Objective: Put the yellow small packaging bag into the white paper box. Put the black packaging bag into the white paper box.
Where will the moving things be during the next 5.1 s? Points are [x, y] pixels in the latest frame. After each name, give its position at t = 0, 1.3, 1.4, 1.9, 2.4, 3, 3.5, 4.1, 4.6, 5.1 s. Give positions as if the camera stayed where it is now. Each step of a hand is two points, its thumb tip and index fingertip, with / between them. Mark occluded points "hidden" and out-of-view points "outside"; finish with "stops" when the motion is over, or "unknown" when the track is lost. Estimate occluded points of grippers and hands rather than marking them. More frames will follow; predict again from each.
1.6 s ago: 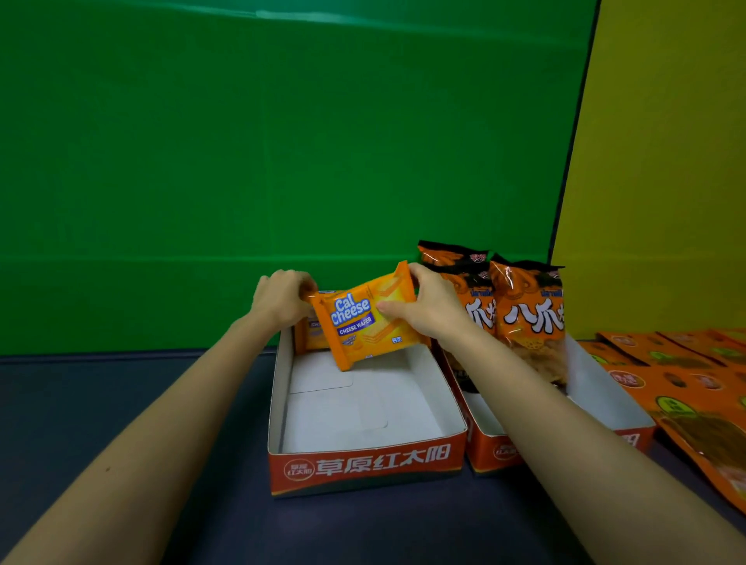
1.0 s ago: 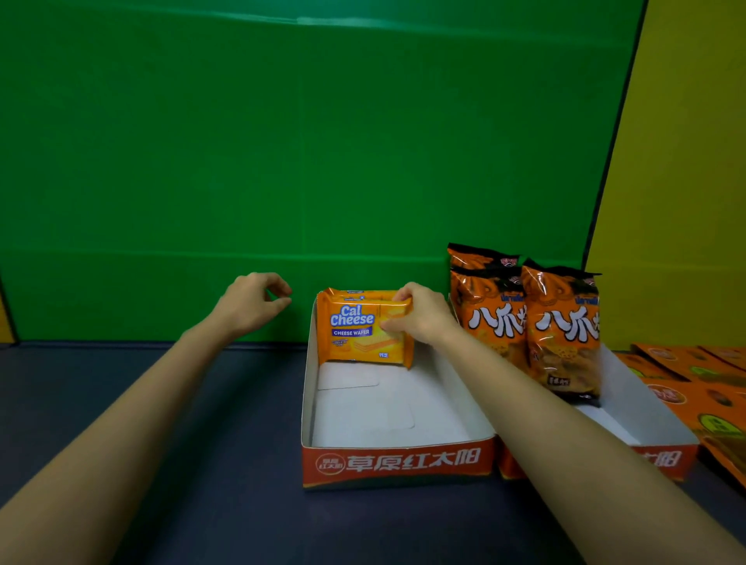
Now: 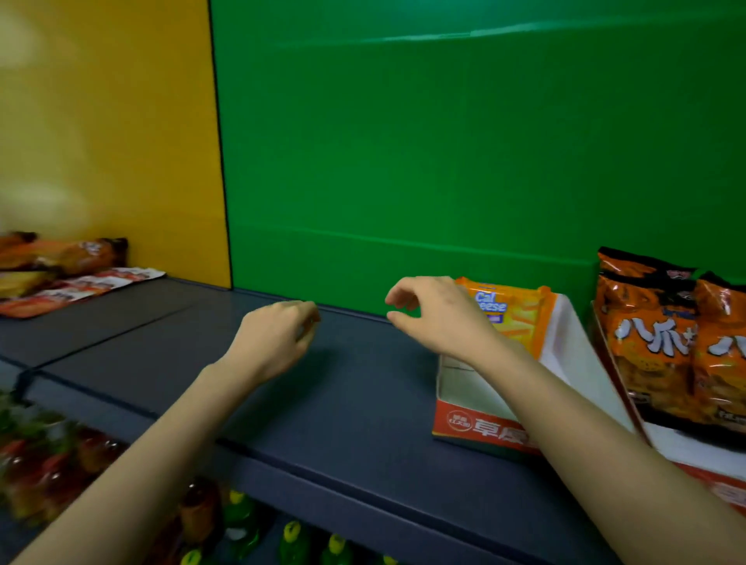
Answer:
black and orange snack bag: [14, 241] [14, 241] [14, 241] [14, 241] [9, 252] [5, 235] [45, 214] [146, 286] [294, 367] [518, 349]
black and orange snack bag: [91, 254] [91, 254] [91, 254] [91, 254] [79, 251] [60, 232] [81, 243] [131, 354] [367, 544] outside
left hand: [318, 314]/[320, 308] outside outside outside outside outside outside/[1, 202] [87, 294]/[133, 273] [257, 390]/[310, 339] [538, 382]/[530, 319]
right hand: [386, 311]/[385, 300] outside outside [32, 244]/[54, 255] [47, 253]/[47, 253] [15, 227]/[38, 229] [19, 240]/[84, 239] [70, 344]/[133, 333] [295, 504]/[342, 527] [690, 442]/outside

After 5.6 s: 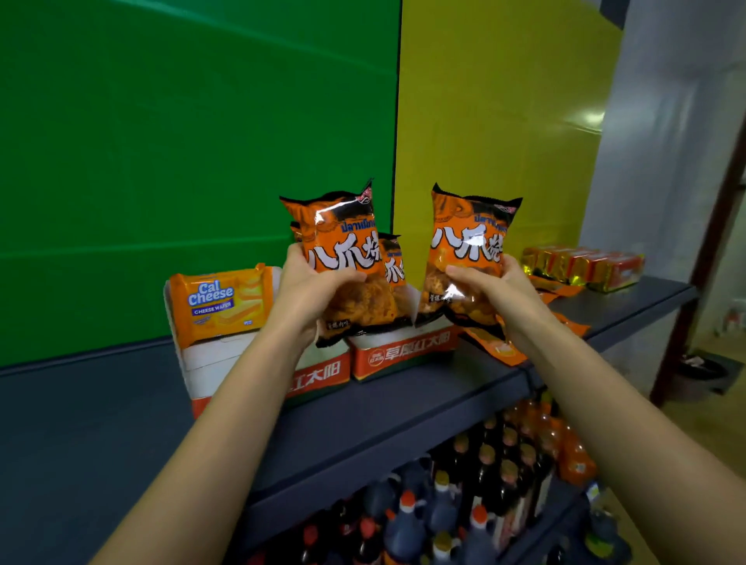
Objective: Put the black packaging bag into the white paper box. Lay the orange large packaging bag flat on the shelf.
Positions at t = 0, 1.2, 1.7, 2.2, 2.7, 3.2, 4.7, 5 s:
black and orange snack bag: [346, 263] [355, 295] [356, 294] [353, 284] stops
black and orange snack bag: [469, 260] [400, 288] [406, 287] stops
left hand: [367, 273]/[332, 244] [373, 302]/[341, 270] [366, 289]/[325, 279] [149, 367]/[122, 370] unknown
right hand: [443, 266]/[474, 247] [401, 304]/[406, 269] [410, 282]/[433, 233] [246, 345]/[228, 326] unknown

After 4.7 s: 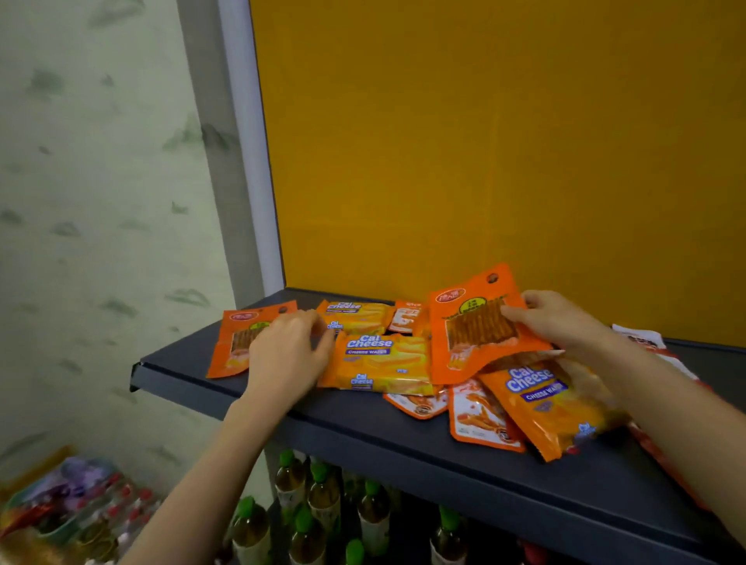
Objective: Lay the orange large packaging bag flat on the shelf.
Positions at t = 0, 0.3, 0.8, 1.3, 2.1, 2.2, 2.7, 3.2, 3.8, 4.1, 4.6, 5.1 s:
large orange spicy strip packet: [480, 324] [485, 290] [470, 310] [590, 324] hidden hidden hidden hidden hidden hidden hidden hidden
large orange spicy strip packet: [245, 339] [269, 333] [267, 332] [317, 262] outside hidden hidden hidden hidden hidden hidden hidden
left hand: [331, 323]/[323, 328] [273, 320]/[225, 318] [271, 332]/[245, 335] [310, 255]/[306, 246] outside outside unknown
right hand: [498, 307]/[510, 318] [516, 280]/[516, 283] [501, 297]/[501, 300] [639, 314]/[637, 319] unknown

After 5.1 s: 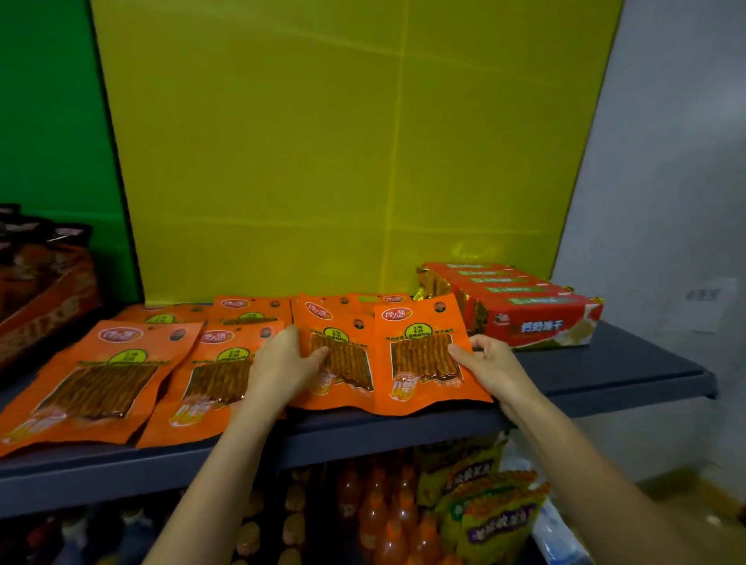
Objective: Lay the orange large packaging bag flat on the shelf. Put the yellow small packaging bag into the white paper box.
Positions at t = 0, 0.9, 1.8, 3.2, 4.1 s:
left hand: [325, 344]/[304, 348] [271, 343]/[258, 343] unknown
right hand: [447, 344]/[448, 351] [381, 324]/[379, 311] unknown

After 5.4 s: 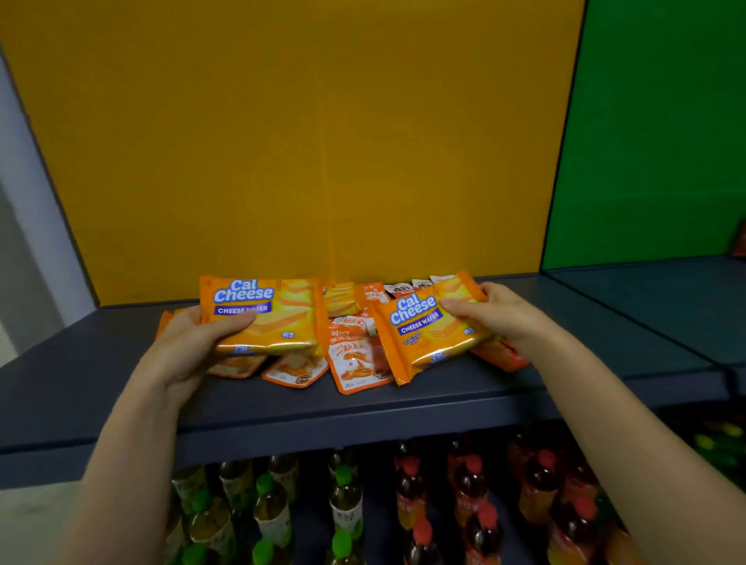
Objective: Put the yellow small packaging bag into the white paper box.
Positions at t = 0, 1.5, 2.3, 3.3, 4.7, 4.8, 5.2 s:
yellow Cal Cheese wafer pack: [434, 325] outside outside outside hidden hidden hidden
yellow Cal Cheese wafer pack: [262, 316] outside outside outside hidden hidden hidden
left hand: [257, 313]/[255, 308] outside outside outside outside outside [458, 474]/[428, 468]
right hand: [440, 301]/[452, 296] outside outside outside outside outside [496, 392]/[466, 371]

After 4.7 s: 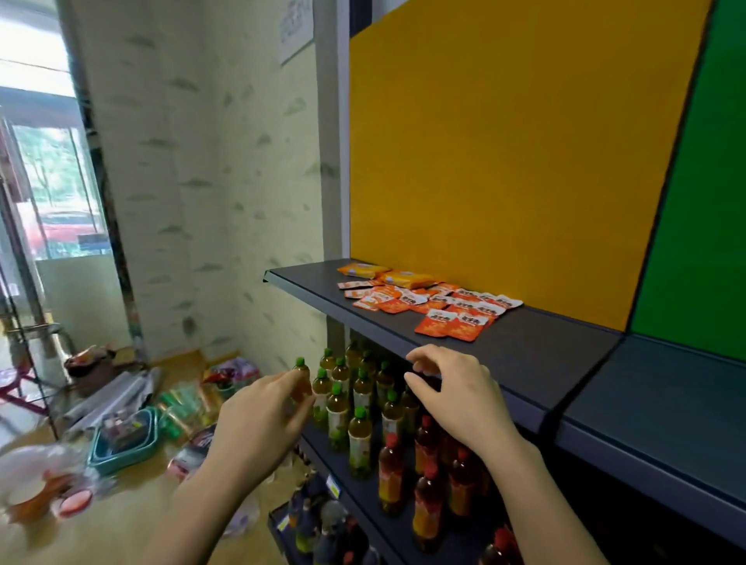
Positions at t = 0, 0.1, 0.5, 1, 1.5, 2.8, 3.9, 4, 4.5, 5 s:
yellow Cal Cheese wafer pack: [362, 269] [362, 269] [362, 269] [362, 269] [362, 268] [402, 249] outside outside outside outside
yellow Cal Cheese wafer pack: [407, 278] [407, 278] [407, 278] [407, 278] [407, 279] [461, 270] hidden hidden hidden hidden
left hand: [321, 388]/[315, 387] [309, 376]/[306, 374] [313, 308]/[314, 307] [336, 265]/[337, 265] [357, 259]/[348, 256] [393, 241]/[392, 238] outside outside outside outside
right hand: [404, 366]/[402, 351] [381, 357]/[381, 343] [358, 306]/[362, 297] [381, 267]/[389, 263] [397, 259]/[416, 277] [448, 265]/[459, 267] unknown

